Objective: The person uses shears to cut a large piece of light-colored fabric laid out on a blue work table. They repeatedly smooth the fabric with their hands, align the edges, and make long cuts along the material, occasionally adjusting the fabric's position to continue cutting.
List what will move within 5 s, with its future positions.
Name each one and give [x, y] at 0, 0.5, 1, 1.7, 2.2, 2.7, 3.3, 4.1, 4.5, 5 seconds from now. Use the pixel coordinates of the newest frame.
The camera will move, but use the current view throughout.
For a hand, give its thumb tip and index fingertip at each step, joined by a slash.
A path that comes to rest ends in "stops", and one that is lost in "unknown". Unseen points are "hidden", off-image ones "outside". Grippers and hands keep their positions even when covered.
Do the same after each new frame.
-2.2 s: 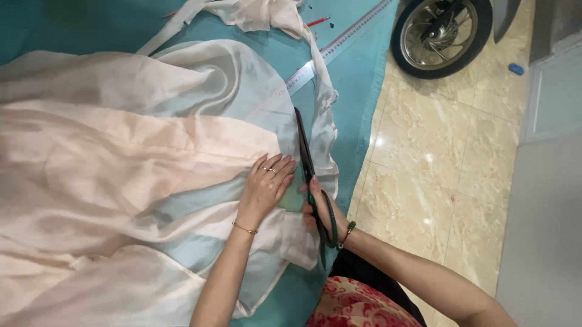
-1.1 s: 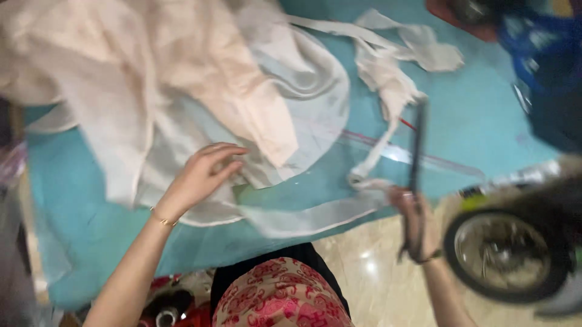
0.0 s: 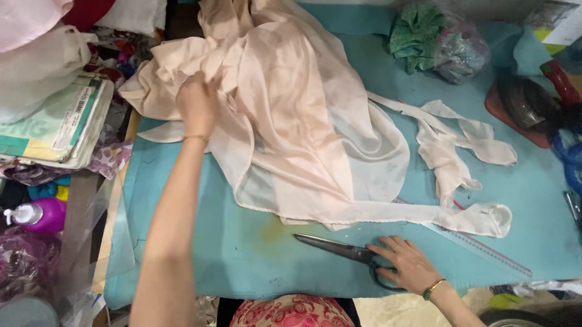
large black tailor's shears: [359, 254] [363, 231] stops
large pale peach fabric: [286, 114] [262, 130] [273, 137] [262, 111] [267, 111] [267, 123] [268, 140] [260, 132] [254, 126] [260, 115]
left hand: [211, 86]/[204, 84] [121, 188]/[99, 196] [176, 114]/[168, 112] [143, 153]/[108, 156] [106, 171]/[116, 161] [167, 221]/[167, 217] [127, 240]/[137, 239] [167, 183]/[160, 184] [146, 179]/[138, 179] [167, 200]/[160, 203]
right hand: [381, 273]/[366, 240] [352, 176]/[355, 153] [359, 165]/[361, 157] [386, 118]/[393, 99] [375, 133]/[379, 129] [361, 201]/[356, 182] [393, 215]/[384, 210] [356, 102]/[362, 102] [347, 91]/[353, 79] [327, 233]/[313, 215]

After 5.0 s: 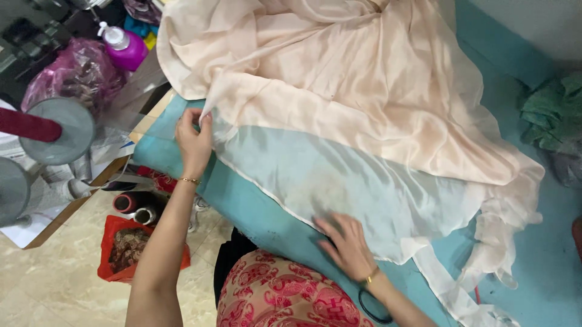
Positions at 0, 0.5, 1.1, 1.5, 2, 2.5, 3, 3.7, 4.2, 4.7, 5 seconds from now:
large black tailor's shears: [370, 300] [362, 266] [357, 274] [339, 269] [339, 269] [339, 269] [339, 269] [339, 269] [344, 293] outside [498, 312]
large pale peach fabric: [341, 100] [344, 98] [342, 101] [337, 98] [339, 101] [347, 108] [332, 114] [343, 129] stops
left hand: [213, 119]/[205, 118] [237, 107]/[216, 85] [185, 72]/[180, 76] [201, 127]/[183, 129] [214, 148]/[197, 137] [247, 168]/[233, 140] [275, 203]/[274, 175] [281, 207]/[277, 179] [276, 202]/[264, 176] [345, 228]/[331, 201] [357, 230]/[346, 205]
right hand: [323, 242]/[322, 219] [358, 280]/[372, 259] [361, 286]/[370, 265] [338, 249]/[339, 228] [317, 231]/[319, 217] [341, 260]/[342, 233] [406, 273]/[424, 255] [391, 310]/[394, 282] [366, 318]/[365, 281] outside/[446, 317] [498, 319]/[469, 288]

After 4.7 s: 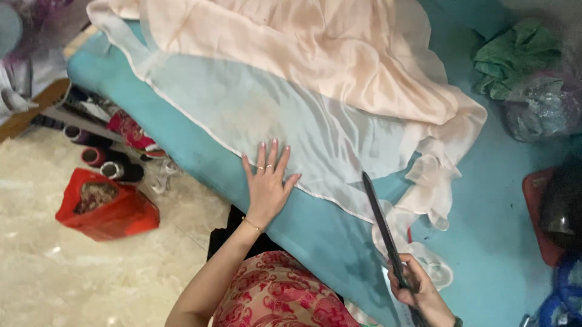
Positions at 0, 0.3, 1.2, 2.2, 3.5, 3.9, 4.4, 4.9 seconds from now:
large black tailor's shears: [394, 256] [424, 243] [426, 209] [395, 199] [383, 196] [375, 194] [366, 192] [357, 189]
large pale peach fabric: [318, 68] [318, 68] [328, 81] [325, 83] [322, 78] [324, 77] [322, 69] [322, 69]
left hand: [293, 173]/[281, 145] [307, 176]/[295, 149] [347, 208]/[346, 204] [354, 213]/[355, 208] [358, 214]/[357, 211] [359, 214]/[358, 211] [346, 226]/[346, 213] [325, 214]/[309, 188]
right hand: [397, 293]/[388, 265] [434, 263]/[414, 238] [439, 217]/[412, 204] [402, 212]/[386, 195] [387, 207]/[373, 190] [379, 206]/[366, 188] [369, 202]/[357, 189] [361, 202]/[349, 187]

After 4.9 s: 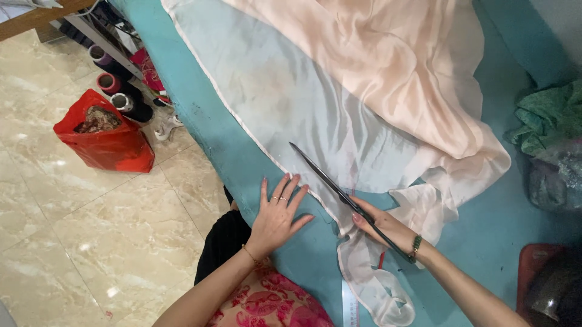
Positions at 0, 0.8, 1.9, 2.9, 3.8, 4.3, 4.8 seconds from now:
large black tailor's shears: [351, 203] [335, 188] [322, 179] [305, 165] [292, 153] [287, 144] [282, 137]
left hand: [311, 217]/[305, 186] [309, 216]/[304, 187] [294, 206]/[296, 179] [260, 165]/[252, 135] [259, 164]/[249, 133] [252, 162]/[249, 130] [235, 131]/[230, 102]
right hand: [352, 217]/[346, 199] [337, 202]/[335, 185] [323, 189]/[320, 177] [306, 178]/[306, 165] [293, 160]/[287, 156] [287, 150]/[290, 146] [282, 141]/[284, 140]

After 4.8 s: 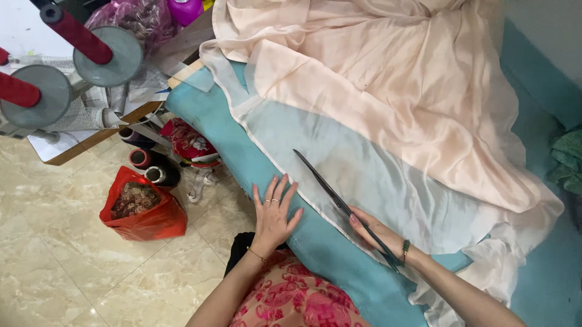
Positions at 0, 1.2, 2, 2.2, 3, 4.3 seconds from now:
large black tailor's shears: [346, 209] [327, 182] [324, 183] [322, 182] [313, 172] [306, 168]
left hand: [302, 209]/[295, 183] [299, 209]/[295, 183] [268, 149]/[253, 125] [269, 150]/[252, 125] stops
right hand: [351, 218]/[344, 208] [328, 191]/[324, 183] [324, 189]/[319, 182] [323, 187]/[317, 181] [315, 174]/[311, 183] [303, 170]/[299, 169]

